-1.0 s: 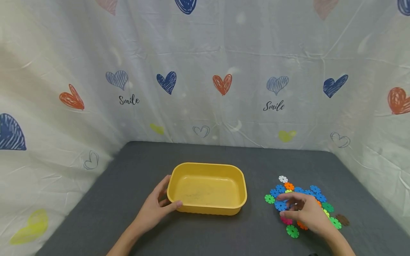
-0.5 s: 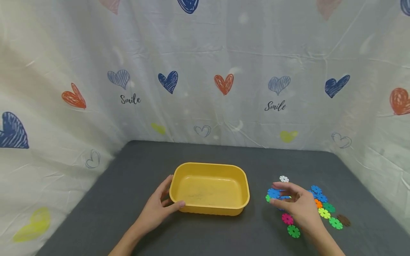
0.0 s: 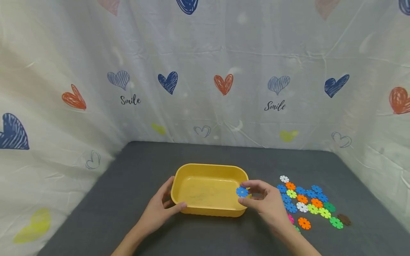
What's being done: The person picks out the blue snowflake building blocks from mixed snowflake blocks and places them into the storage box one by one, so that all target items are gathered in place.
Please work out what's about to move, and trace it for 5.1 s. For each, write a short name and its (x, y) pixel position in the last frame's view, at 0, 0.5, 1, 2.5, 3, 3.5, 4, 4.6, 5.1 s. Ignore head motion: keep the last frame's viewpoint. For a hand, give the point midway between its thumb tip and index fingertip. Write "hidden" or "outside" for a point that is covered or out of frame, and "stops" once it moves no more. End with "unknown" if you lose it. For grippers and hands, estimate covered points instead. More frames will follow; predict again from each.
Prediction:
blue snowflake block: (242, 192) (226, 190) (223, 190) (196, 185) (191, 186) stops
right hand: (238, 192) (222, 190) (219, 191) (193, 186) (190, 187) stops

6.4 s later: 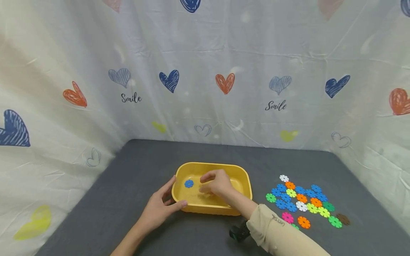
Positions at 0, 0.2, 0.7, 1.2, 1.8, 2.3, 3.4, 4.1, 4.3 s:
right hand: (199, 186) (201, 186) (210, 184) (223, 186) (240, 185) (247, 186) (259, 192) (279, 198) (279, 200)

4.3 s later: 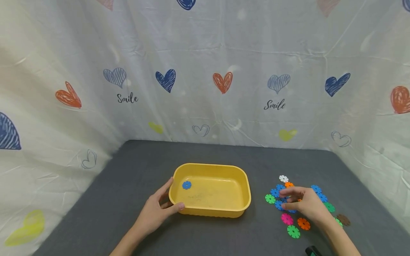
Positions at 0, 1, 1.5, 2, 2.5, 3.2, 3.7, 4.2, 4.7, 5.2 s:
right hand: (279, 201) (279, 206) stops

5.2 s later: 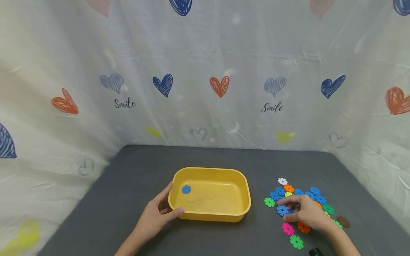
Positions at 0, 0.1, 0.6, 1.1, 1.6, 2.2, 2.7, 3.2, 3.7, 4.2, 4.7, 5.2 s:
blue snowflake block: (283, 210) (283, 209) (283, 206) (281, 204) (276, 202) (271, 199) (260, 197) (251, 192) (236, 192) (216, 190) (203, 187) (197, 188)
right hand: (278, 212) (278, 211) (278, 209) (277, 206) (271, 204) (266, 200) (255, 198) (246, 192) (232, 193) (211, 192) (199, 187) (194, 189)

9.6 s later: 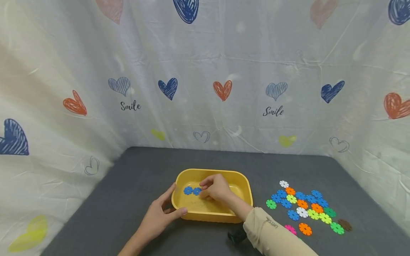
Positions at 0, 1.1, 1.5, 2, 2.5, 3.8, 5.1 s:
right hand: (198, 191) (212, 191) (217, 191) (224, 191) (237, 190) (269, 193) (290, 214)

